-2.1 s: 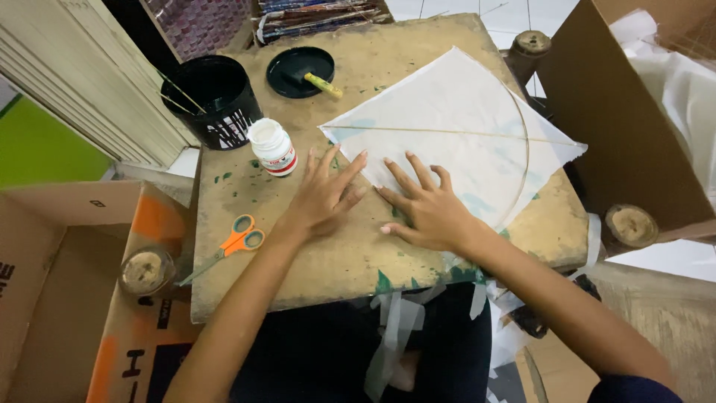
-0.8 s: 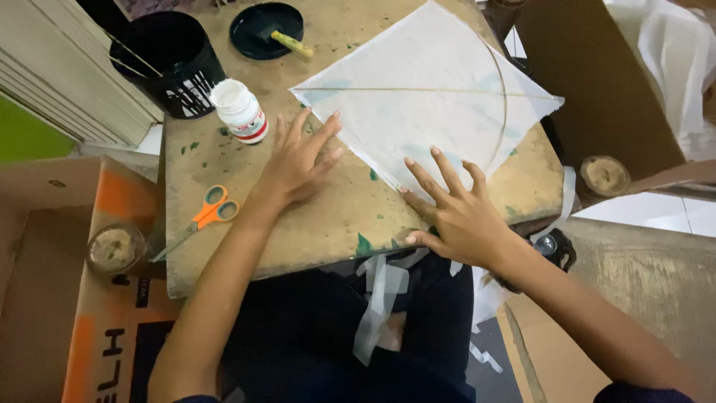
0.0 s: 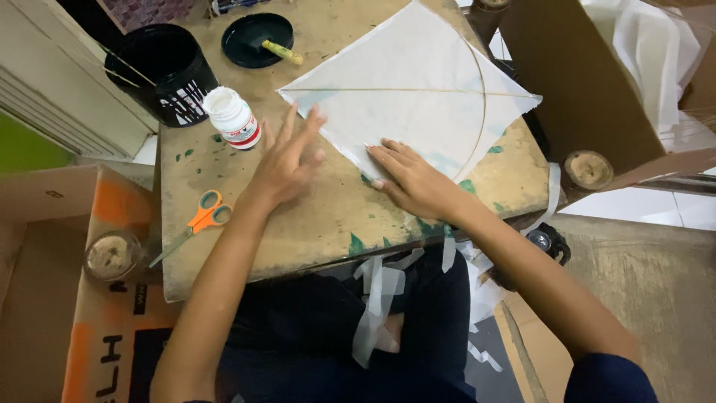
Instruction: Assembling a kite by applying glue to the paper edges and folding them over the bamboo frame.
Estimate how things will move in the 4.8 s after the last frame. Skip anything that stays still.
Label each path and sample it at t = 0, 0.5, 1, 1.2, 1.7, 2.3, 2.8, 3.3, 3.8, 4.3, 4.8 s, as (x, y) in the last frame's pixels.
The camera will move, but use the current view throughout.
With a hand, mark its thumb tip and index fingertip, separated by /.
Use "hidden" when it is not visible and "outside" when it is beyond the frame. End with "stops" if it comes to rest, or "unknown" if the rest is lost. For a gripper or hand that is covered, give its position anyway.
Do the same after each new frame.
white paper kite with bamboo frame: (416, 94) (416, 99) (414, 101) (414, 103) (417, 98) (416, 94) (414, 88) (410, 91) (405, 88) (399, 91) (397, 95)
left hand: (324, 152)/(324, 115) (352, 199)/(357, 135) (359, 196)/(355, 141) (365, 194)/(355, 134) (356, 178)/(359, 133) (325, 153)/(327, 109) (315, 142)/(319, 109) (310, 138)/(313, 111) (312, 136)/(308, 98) (319, 141)/(306, 95) (303, 132)/(307, 93)
right hand: (376, 184)/(369, 147) (375, 220)/(368, 174) (392, 244)/(390, 194) (396, 254)/(398, 202) (404, 214)/(393, 179) (344, 181)/(340, 144) (345, 180)/(338, 141) (321, 165)/(321, 127) (343, 164)/(338, 122) (378, 216)/(357, 160) (421, 196)/(390, 147)

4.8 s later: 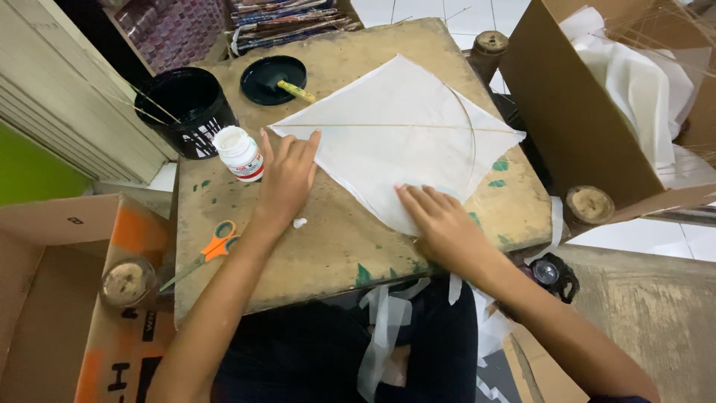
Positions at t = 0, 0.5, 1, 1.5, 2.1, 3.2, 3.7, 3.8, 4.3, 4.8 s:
white paper kite with bamboo frame: (403, 134) (397, 131) (413, 126) (423, 126) (418, 128) (424, 126) (423, 136) (420, 137) (418, 139) (415, 140)
left hand: (314, 165)/(319, 131) (325, 167)/(328, 144) (358, 181)/(366, 154) (379, 186)/(390, 168) (434, 213)/(439, 190) (447, 211)/(461, 188) (452, 216)/(466, 185) (458, 219)/(469, 186) (462, 217)/(471, 186) (461, 209)/(477, 189)
right hand: (425, 230)/(396, 183) (459, 177)/(437, 145) (467, 211)/(452, 158) (494, 211)/(499, 169) (494, 217)/(482, 172) (499, 201)/(497, 167) (503, 195)/(509, 159) (496, 201)/(506, 160) (485, 196)/(506, 158) (485, 196)/(504, 156)

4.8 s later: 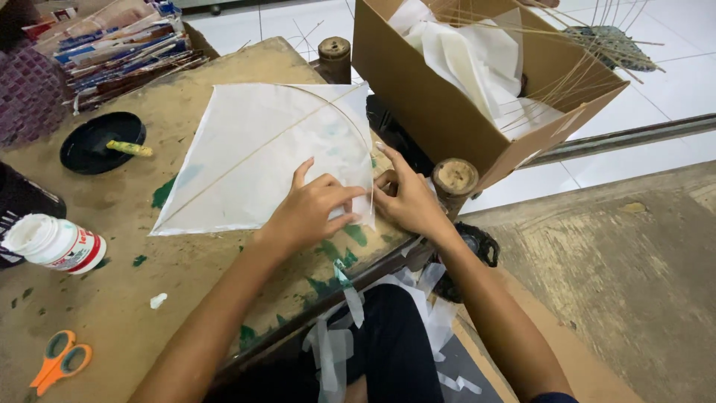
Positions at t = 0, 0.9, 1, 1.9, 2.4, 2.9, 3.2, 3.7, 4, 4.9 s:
white paper kite with bamboo frame: (279, 157) (280, 152) (279, 153) (272, 144) (270, 144) (274, 142) stops
left hand: (354, 217)/(362, 191) (350, 207)/(354, 187) (347, 206)/(350, 187) (297, 211)/(302, 190) (310, 223)/(313, 198) (314, 219)/(318, 198) (321, 213)/(323, 197) (330, 203)/(328, 194) (333, 208)/(328, 197) (333, 200)/(329, 192)
right hand: (373, 195)/(380, 149) (380, 181)/(393, 132) (381, 179)/(394, 133) (367, 198)/(362, 147) (364, 179)/(353, 133) (376, 211)/(363, 162) (379, 218)/(362, 166) (362, 217)/(355, 166) (364, 209)/(354, 164) (368, 199)/(355, 165)

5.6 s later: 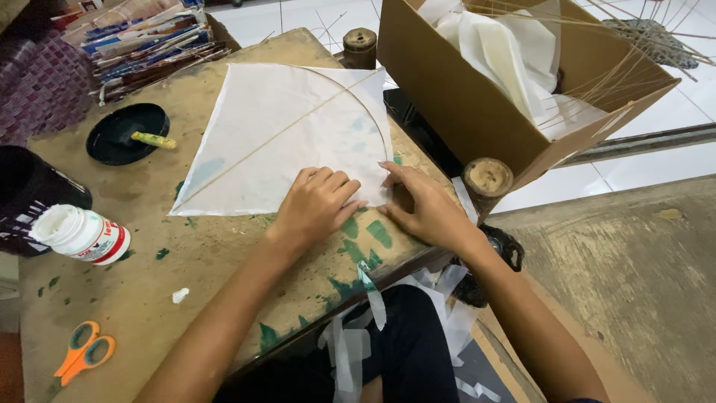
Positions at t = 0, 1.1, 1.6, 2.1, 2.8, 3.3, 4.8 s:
left hand: (360, 200)/(357, 185) (355, 201)/(356, 184) (314, 191)/(315, 176) (310, 211)/(310, 192) (297, 198)/(302, 180) (261, 185)/(267, 167) (216, 202)/(222, 179)
right hand: (386, 212)/(381, 164) (389, 204)/(381, 159) (376, 190)/(366, 155) (351, 208)/(340, 167) (356, 200)/(346, 155) (356, 182)/(350, 152) (254, 201)/(241, 163)

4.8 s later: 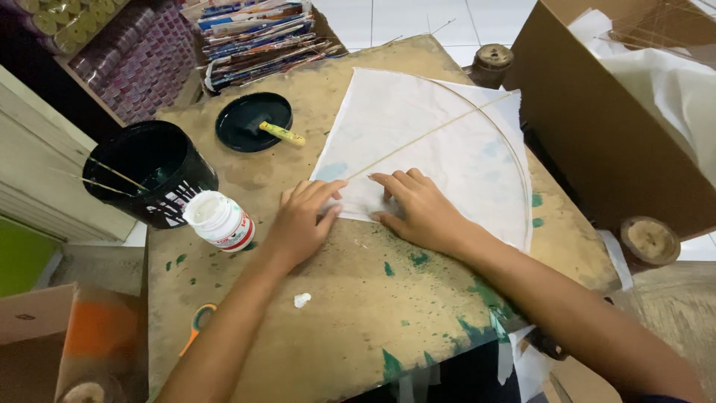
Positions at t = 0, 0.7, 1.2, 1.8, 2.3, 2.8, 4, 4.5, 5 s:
white paper kite with bamboo frame: (423, 151) (429, 158) (439, 167) (436, 165) (437, 167) (438, 167) (418, 163) (420, 160) (436, 167)
left hand: (338, 210)/(349, 188) (300, 206)/(315, 181) (342, 246)/(338, 200) (338, 231)/(332, 182) (334, 237)/(327, 182) (335, 222)/(328, 177) (316, 222)/(320, 182) (367, 220)/(336, 186) (345, 206)/(342, 160)
right hand: (378, 216)/(373, 175) (381, 226)/(370, 191) (370, 238)/(363, 194) (361, 238)/(360, 184) (363, 233)/(357, 187) (369, 223)/(358, 189) (393, 202)/(388, 170) (424, 207)/(414, 177) (440, 198)/(433, 165)

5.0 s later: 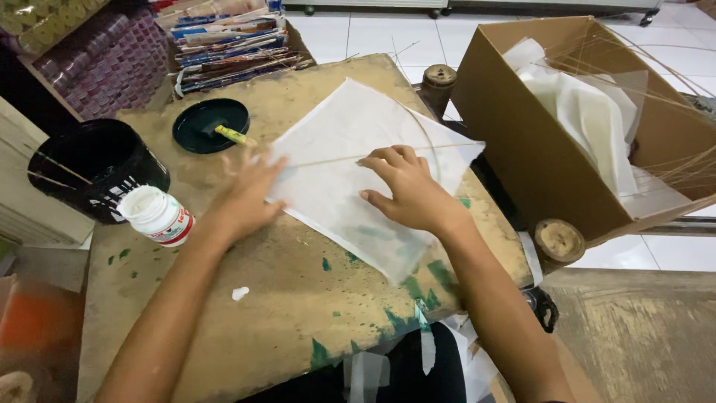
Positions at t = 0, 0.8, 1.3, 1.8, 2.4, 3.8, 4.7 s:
white paper kite with bamboo frame: (369, 168) (366, 180) (372, 187) (375, 186) (371, 184) (375, 180) (379, 178)
left hand: (286, 202)/(286, 159) (319, 223)/(303, 179) (312, 220)/(305, 181) (330, 230)/(316, 185) (294, 198)/(287, 149) (315, 196)/(299, 159) (352, 239)/(338, 210)

